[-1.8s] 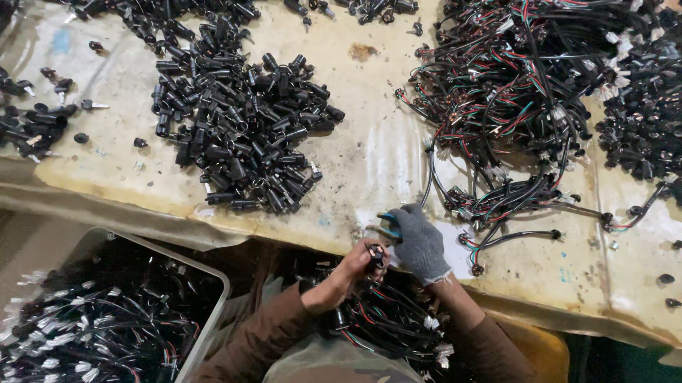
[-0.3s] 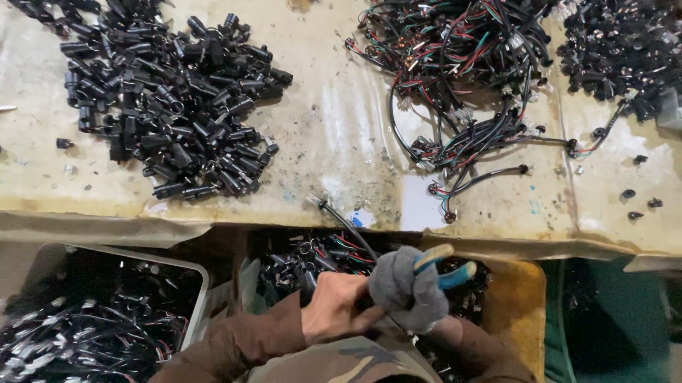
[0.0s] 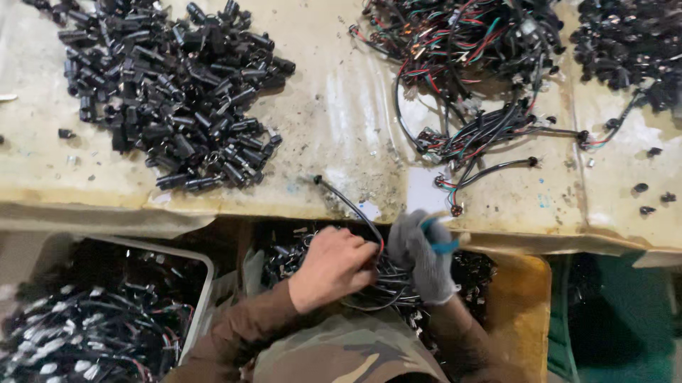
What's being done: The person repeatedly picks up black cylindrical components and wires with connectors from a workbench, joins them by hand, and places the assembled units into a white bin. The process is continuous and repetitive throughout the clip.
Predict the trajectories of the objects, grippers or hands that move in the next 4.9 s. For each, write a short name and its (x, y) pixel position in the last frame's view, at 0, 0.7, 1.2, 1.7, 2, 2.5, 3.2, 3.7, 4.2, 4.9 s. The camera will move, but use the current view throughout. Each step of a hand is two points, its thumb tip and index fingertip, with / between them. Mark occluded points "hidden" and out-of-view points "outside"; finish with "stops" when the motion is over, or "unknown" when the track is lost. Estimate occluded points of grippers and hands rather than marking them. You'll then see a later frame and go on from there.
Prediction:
blue-handled pliers: (439, 234) (536, 124) (429, 164) (350, 188) (358, 187) (401, 236) (368, 236) (433, 224) (431, 196) (390, 193)
black lock cylinder: hidden (246, 135) (285, 146) (330, 211) (331, 229) (337, 230) (339, 245) (367, 281) (321, 298) hidden
black wire with connector: (487, 171) (509, 130) (378, 147) (368, 136) (369, 142) (367, 187) (326, 191) (349, 217) (351, 263) hidden
black wire with connector: hidden hidden hidden (398, 176) (398, 176) (398, 176) (398, 176) (398, 176) (398, 176) (432, 186)
left hand: (371, 281)/(372, 264) (255, 149)/(257, 133) (279, 157)/(278, 139) (313, 203)/(335, 188) (328, 219)/(343, 227) (336, 226)/(347, 231) (350, 265)/(348, 247) (376, 295)/(374, 269) (334, 310)/(347, 295) (275, 150)/(267, 136)
right hand: (411, 227)/(408, 234) (536, 103)/(528, 114) (401, 159)/(402, 156) (354, 195)/(352, 173) (354, 189)/(359, 177) (370, 229)/(382, 220) (347, 242)/(351, 228) (447, 231)/(423, 250) (395, 194)/(402, 190) (377, 193)/(386, 183)

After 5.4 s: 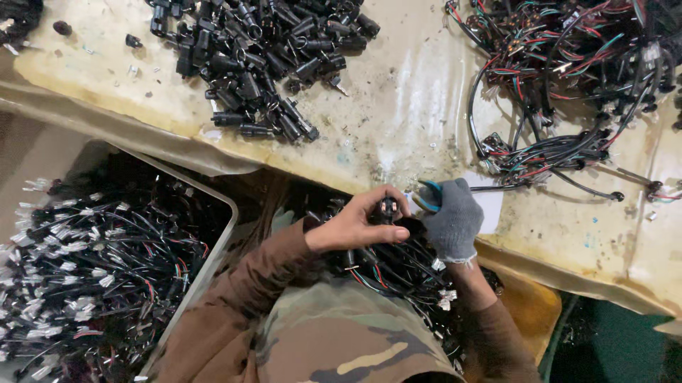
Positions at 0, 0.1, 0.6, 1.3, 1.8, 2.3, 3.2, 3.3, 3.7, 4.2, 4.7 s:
blue-handled pliers: (428, 196) (444, 201) (427, 235) (515, 254) (528, 152) (486, 153) (489, 162) (487, 159) (524, 148) (452, 181) (417, 179)
black lock cylinder: (387, 207) (386, 220) (382, 228) (408, 284) hidden hidden hidden hidden hidden hidden hidden
black wire with connector: (490, 188) (494, 188) (399, 178) (432, 226) (410, 301) hidden hidden hidden hidden hidden hidden
black lock cylinder: hidden hidden hidden hidden hidden hidden hidden hidden hidden (369, 103) (396, 185)
black wire with connector: hidden hidden hidden hidden hidden hidden hidden hidden hidden (505, 132) (470, 141)
left hand: (400, 234)/(400, 213) (401, 242)/(402, 225) (394, 249)/(394, 228) (411, 297)/(415, 272) (366, 300)/(392, 291) (304, 92)/(300, 76) (598, 60)/(628, 10) (476, 8)/outside (386, 94)/(375, 67) (387, 124)/(372, 96) (400, 198)/(400, 176)
right hand: (425, 198)/(436, 189) (428, 198)/(441, 196) (396, 228)/(408, 222) (520, 257)/(478, 269) (500, 144)/(512, 154) (488, 155)/(492, 144) (489, 154)/(499, 152) (490, 158)/(497, 149) (522, 141)/(531, 133) (452, 176)/(460, 168) (419, 193)/(425, 173)

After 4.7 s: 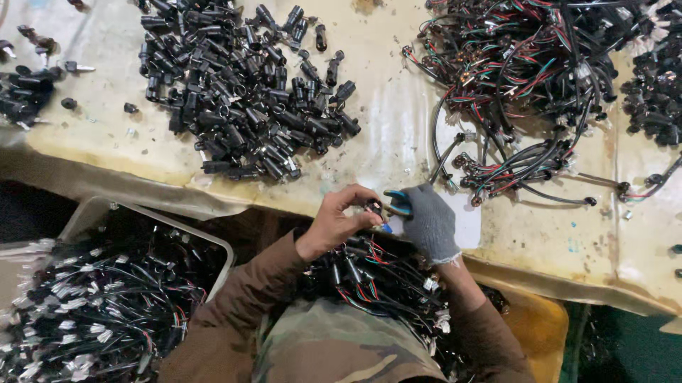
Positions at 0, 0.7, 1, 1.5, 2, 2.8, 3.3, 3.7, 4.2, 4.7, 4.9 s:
blue-handled pliers: (397, 203) (413, 268) (413, 249) (485, 279) (494, 167) (452, 146) (394, 194) (392, 200) stops
black lock cylinder: (373, 209) (377, 253) (373, 247) (392, 302) hidden hidden hidden hidden hidden hidden hidden
black wire with connector: (440, 164) (408, 179) (385, 194) (408, 232) (396, 304) hidden hidden hidden hidden hidden hidden
black wire with connector: hidden hidden hidden hidden hidden (441, 125) (438, 154) stops
small black lock cap: hidden hidden hidden hidden hidden hidden hidden (337, 144) (280, 159) (126, 120) (122, 121)
left hand: (377, 220)/(377, 201) (390, 272)/(396, 254) (384, 269)/(387, 248) (405, 316)/(408, 295) (354, 316)/(382, 300) (338, 134)/(340, 115) (349, 139)/(346, 127) (330, 148)/(342, 142) (285, 163)/(277, 152) (142, 126)/(128, 122) (147, 120)/(137, 111)
right hand: (401, 216)/(403, 197) (404, 269)/(403, 248) (386, 245)/(393, 236) (480, 288)/(449, 297) (476, 166)/(494, 170) (433, 156)/(433, 150) (387, 194)/(395, 185) (392, 201)/(396, 188) stops

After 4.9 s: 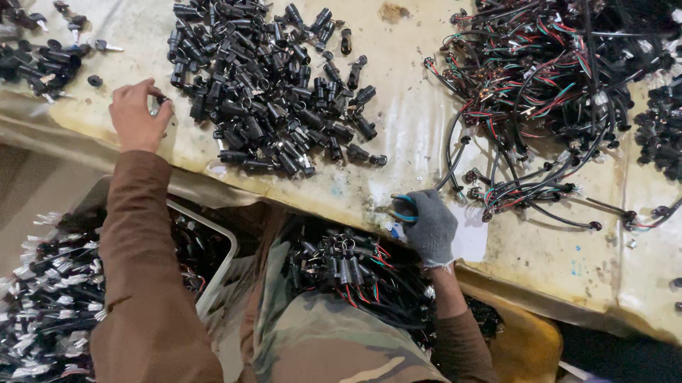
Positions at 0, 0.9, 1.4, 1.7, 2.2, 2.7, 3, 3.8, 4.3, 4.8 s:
blue-handled pliers: (404, 207) (407, 207) (402, 203) (401, 216) (419, 289) (514, 302) (497, 311) (467, 185) (403, 196) (407, 201)
black wire with connector: (453, 167) (457, 166) (449, 168) (445, 177) (410, 218) (414, 232) (425, 245) (399, 297) hidden hidden
small black lock cap: (148, 104) (126, 102) stops
black lock cylinder: (361, 153) (367, 152) (373, 198) (370, 224) (386, 274) (391, 299) (398, 312) hidden hidden hidden
black lock cylinder: (364, 127) (364, 127) (364, 127) (364, 127) (364, 127) (364, 127) (364, 127) (364, 127) (375, 122) (378, 188)
left hand: (166, 106)/(157, 97) (359, 162)/(363, 143) (357, 182)/(382, 196) (365, 214)/(376, 223) (393, 297)/(400, 279) (399, 307)/(402, 294) (407, 331)/(410, 308) (357, 294)/(393, 270) (372, 142)/(386, 131) (392, 201)/(381, 182)
right hand: (402, 208)/(408, 196) (405, 206)/(412, 195) (400, 212)/(404, 198) (397, 222)/(403, 212) (412, 289)/(407, 272) (487, 302)/(467, 297) (487, 329)/(452, 322) (480, 178)/(480, 174) (397, 199)/(411, 194) (411, 212)/(418, 200)

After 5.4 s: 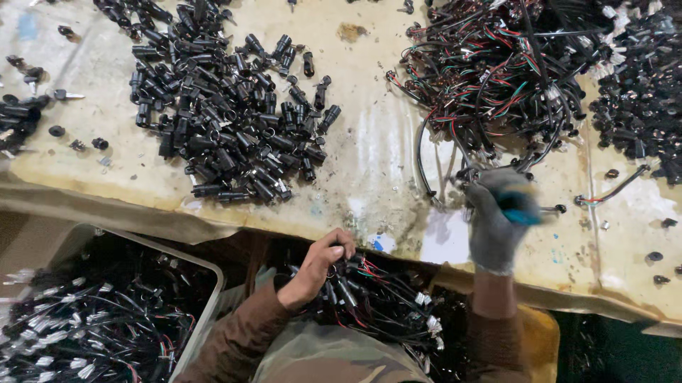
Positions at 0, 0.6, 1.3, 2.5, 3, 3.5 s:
blue-handled pliers: (519, 206) (402, 253) (460, 278) (375, 224) (380, 218) (544, 208)
black lock cylinder: (341, 253) (366, 257) (369, 263) hidden hidden hidden
black wire with connector: (465, 181) (380, 218) (369, 215) hidden hidden hidden
black lock cylinder: hidden hidden hidden (298, 162) (314, 184) (356, 239)
left hand: (345, 252)/(351, 254) (376, 276)/(372, 260) (374, 274)/(367, 259) (323, 171)/(305, 158) (315, 191)/(313, 173) (362, 232)/(371, 234)
right hand: (468, 194)/(476, 195) (372, 256)/(383, 245) (431, 259)/(421, 265) (378, 223)/(376, 208) (385, 227)/(384, 211) (477, 192)/(492, 191)

